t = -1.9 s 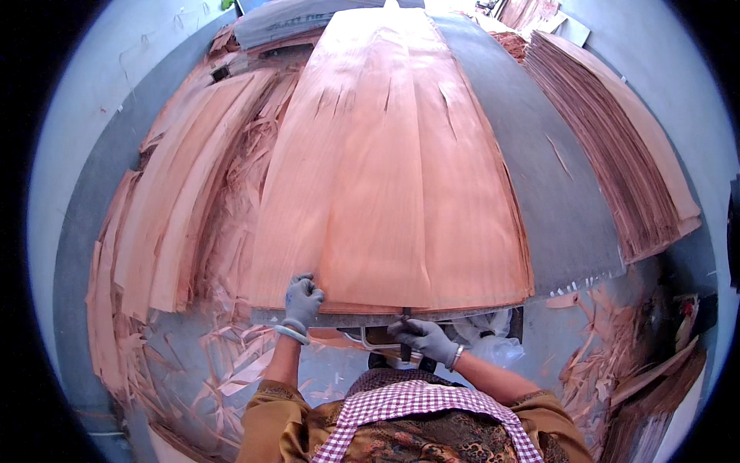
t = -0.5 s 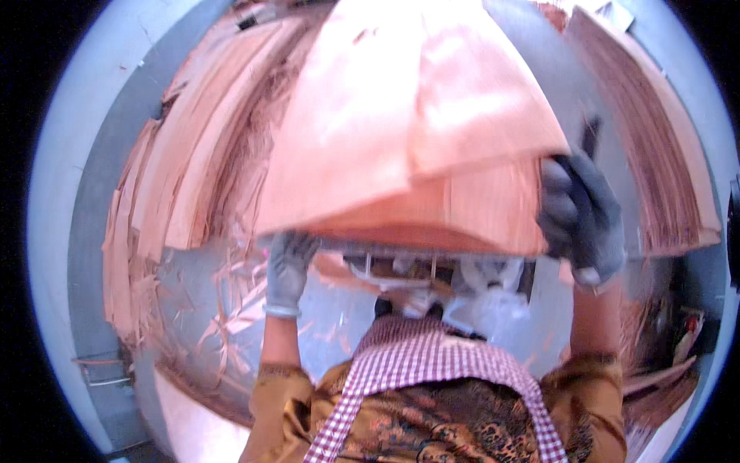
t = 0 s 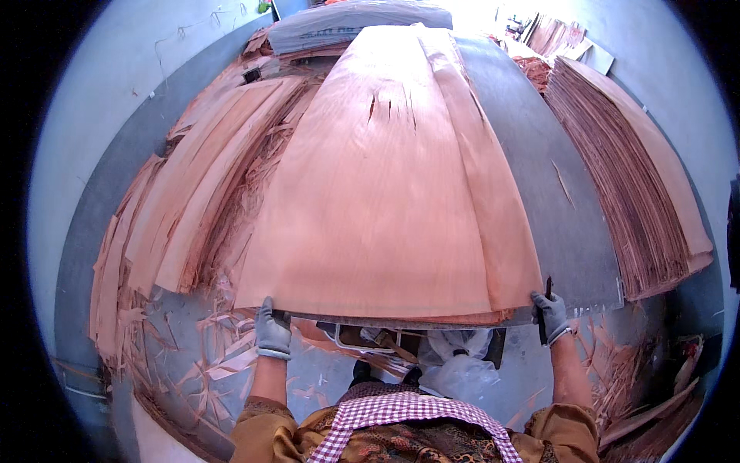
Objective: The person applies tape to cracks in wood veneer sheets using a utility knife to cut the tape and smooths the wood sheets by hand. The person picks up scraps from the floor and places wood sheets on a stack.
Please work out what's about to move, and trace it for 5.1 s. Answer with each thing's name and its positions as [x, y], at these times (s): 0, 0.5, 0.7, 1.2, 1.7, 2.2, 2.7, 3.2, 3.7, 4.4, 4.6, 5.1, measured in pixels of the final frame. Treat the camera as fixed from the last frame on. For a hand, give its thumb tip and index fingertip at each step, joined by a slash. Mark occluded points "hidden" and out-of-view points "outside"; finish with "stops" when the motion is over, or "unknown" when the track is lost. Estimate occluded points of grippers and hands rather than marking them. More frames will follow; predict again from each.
large wood veneer sheet: [387, 185] [398, 210] [396, 193] [410, 202] [435, 182] [448, 181] [437, 175] stops
black utility knife: [546, 303] [552, 378] [556, 329] [572, 357] [600, 322] [597, 372] [570, 354] [467, 426] [479, 380] outside hidden [403, 351]
long blue pole: hidden hidden hidden hidden hidden [602, 257] [530, 278] stops
white tape strip: hidden hidden hidden hidden hidden hidden hidden hidden hidden [575, 430] [551, 440] [408, 394]
left hand: [266, 300]/[269, 297] [285, 348]/[279, 336] [286, 297]/[284, 287] [302, 323]/[308, 317] [349, 277]/[358, 277] [371, 283]/[381, 285] [405, 345]/[408, 356] [362, 388]/[371, 385] [445, 404]/[451, 394] [482, 409]/[481, 404] [462, 399]/[460, 398] [386, 394]/[390, 392]
right hand: [535, 298]/[537, 303] [547, 361]/[548, 365] [549, 318]/[551, 323] [565, 347]/[567, 347] [588, 308]/[590, 305] [591, 371]/[593, 371] [557, 356]/[562, 349] [454, 419]/[453, 415] [468, 377]/[466, 373] [633, 462]/[635, 449] outside/[630, 462] [412, 367]/[409, 355]

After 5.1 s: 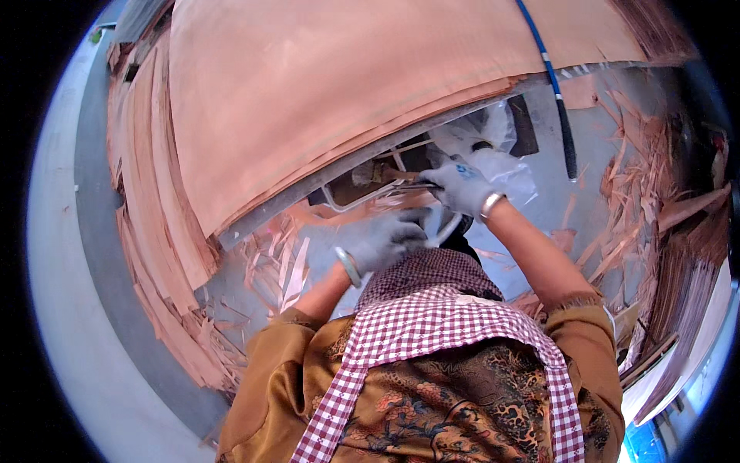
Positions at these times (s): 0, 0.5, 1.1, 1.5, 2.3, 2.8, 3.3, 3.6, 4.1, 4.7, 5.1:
black utility knife: [413, 177] [405, 188] [403, 175] [448, 168] [401, 197] [489, 206] [590, 222] [649, 233] [694, 154] [669, 88] [636, 107]
white tape strip: [445, 229] [345, 258] [287, 274] [386, 256] [317, 265] [292, 268] [481, 256] [643, 233] [683, 128] [657, 57] [605, 30]
left hand: [419, 242]/[423, 236] [355, 171]/[343, 158] [257, 328]/[257, 332] [384, 243]/[385, 235] [345, 195]/[334, 179] [300, 267]/[298, 268] [514, 252]/[512, 249] [642, 228]/[639, 228] [678, 121]/[674, 125] [648, 30]/[646, 27] [642, 87]/[641, 83]
right hand: [434, 191]/[422, 179] [405, 203]/[398, 192] [412, 186]/[405, 173] [439, 186]/[431, 178] [399, 206]/[404, 192] [400, 190]/[397, 184] [587, 244]/[573, 235] [647, 249]/[639, 232] [692, 152]/[688, 147] [670, 91]/[666, 91] [633, 107]/[632, 109]

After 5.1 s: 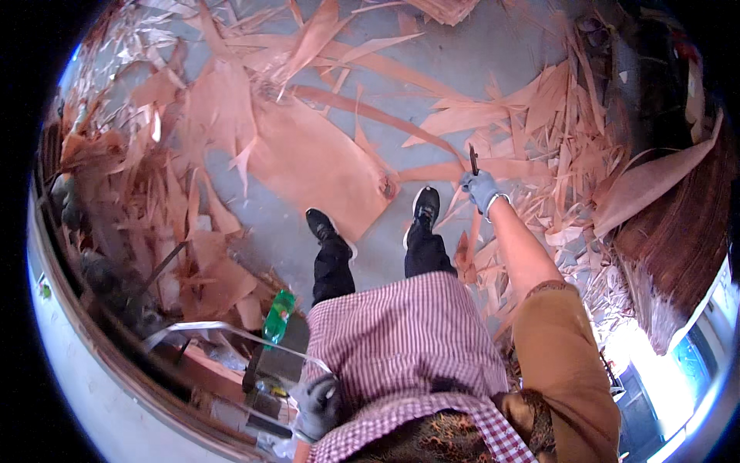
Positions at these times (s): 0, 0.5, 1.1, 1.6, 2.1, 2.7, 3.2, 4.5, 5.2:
black utility knife: [473, 162] [445, 171] [403, 185] [218, 163] hidden [84, 397] [95, 369] [95, 351] [71, 292]
white tape strip: [225, 329] [279, 250] [296, 253] [217, 390] [164, 416] hidden hidden hidden hidden
long wood veneer scrap: [387, 118] [376, 122] [379, 181] [228, 161] hidden hidden hidden [102, 365] [94, 362]
left hand: [331, 394]/[328, 385] [312, 349]/[307, 344] [304, 353]/[301, 346] [242, 412]/[241, 410] [166, 419]/[151, 405] [109, 376]/[110, 369] [102, 339]/[107, 342] [101, 348]/[109, 350] [117, 388]/[125, 394]
right hand: [462, 174]/[460, 181] [440, 127]/[459, 134] [392, 167]/[394, 161] [182, 139]/[185, 142] unknown

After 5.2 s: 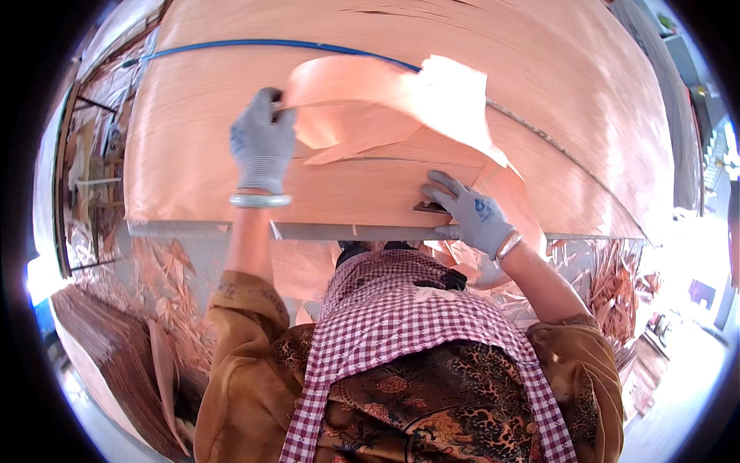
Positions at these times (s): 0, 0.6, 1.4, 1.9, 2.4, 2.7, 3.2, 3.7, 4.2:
black utility knife: [432, 208] [547, 172] [350, 160] [374, 167] [398, 93] [437, 118] [436, 65] [433, 125] [398, 136]
white tape strip: hidden [265, 222] hidden hidden [270, 263] [280, 255] hidden hidden hidden
long wood veneer scrap: [387, 87] [267, 149] [280, 142] [268, 142] [253, 153] [303, 150] [335, 115] [321, 154] [324, 159]
left hand: [290, 108]/[276, 99] [238, 165]/[249, 169] [298, 167]/[289, 152] [306, 181]/[300, 164] [254, 227]/[266, 220] [255, 200]/[257, 192] [288, 166]/[275, 134] [276, 175]/[275, 166] [288, 172]/[280, 158]
right hand: [440, 230]/[430, 192] [534, 186]/[529, 176] [372, 179]/[376, 172] [401, 182]/[398, 174] [420, 104]/[420, 90] [436, 138]/[448, 129] [433, 92]/[430, 92] [435, 142]/[439, 132] [409, 147]/[412, 145]

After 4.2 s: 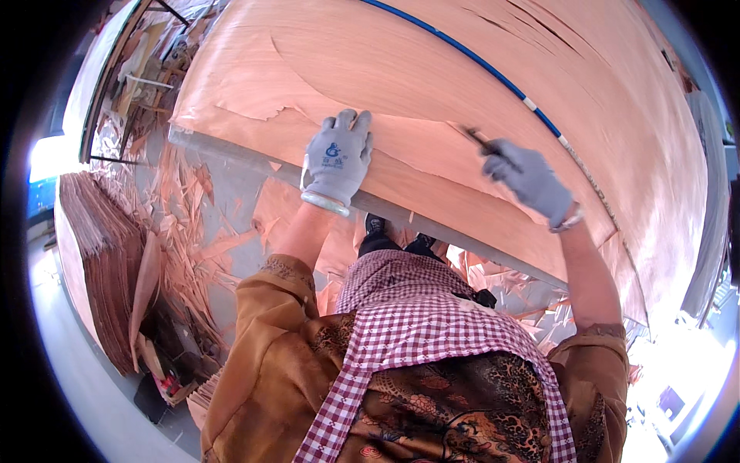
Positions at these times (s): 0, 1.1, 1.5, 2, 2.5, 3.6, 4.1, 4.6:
black utility knife: [486, 145] [558, 210] [399, 131] [519, 182] [564, 214] [485, 160] [478, 162] [486, 215]
white tape strip: hidden [320, 182] [324, 179] [320, 180] [320, 181] hidden [244, 216] hidden
long wood veneer scrap: [399, 139] [415, 146] [415, 146] [415, 146] [415, 146] [357, 131] [166, 199] hidden
left hand: [366, 136]/[363, 119] [400, 144]/[361, 119] [404, 143]/[363, 116] [397, 144]/[356, 113] [396, 144]/[355, 114] [386, 141]/[381, 124] [203, 261]/[193, 239] [337, 240]/[363, 225]
right hand: [493, 158]/[494, 158] [566, 215]/[572, 212] [426, 138]/[432, 132] [529, 200]/[535, 197] [561, 219]/[562, 209] [474, 166]/[476, 163] [469, 167]/[473, 164] [463, 223]/[458, 207]

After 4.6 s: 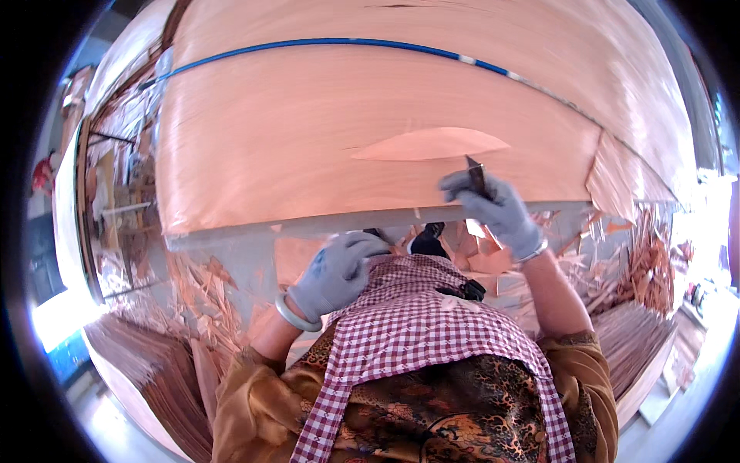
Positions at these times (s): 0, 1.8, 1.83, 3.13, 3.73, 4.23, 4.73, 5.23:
black utility knife: [476, 178] [558, 168] [559, 165] [528, 172] [447, 168] [381, 136] [460, 142] [442, 183]
white tape strip: hidden [536, 175] [536, 171] [505, 162] [418, 170] [406, 201] [437, 150] [428, 187]
left hand: [359, 267]/[375, 243] [461, 163]/[474, 143] [463, 163]/[475, 144] [485, 168]/[499, 151] [399, 175]/[403, 154] [360, 178]/[361, 151] [379, 184]/[390, 153] [433, 192]/[443, 163]
right hand: [460, 196]/[448, 184] [544, 181]/[539, 175] [546, 178]/[540, 172] [516, 182]/[518, 186] [439, 182]/[438, 183] [379, 159]/[383, 158] [444, 165]/[443, 164] [438, 183]/[440, 182]

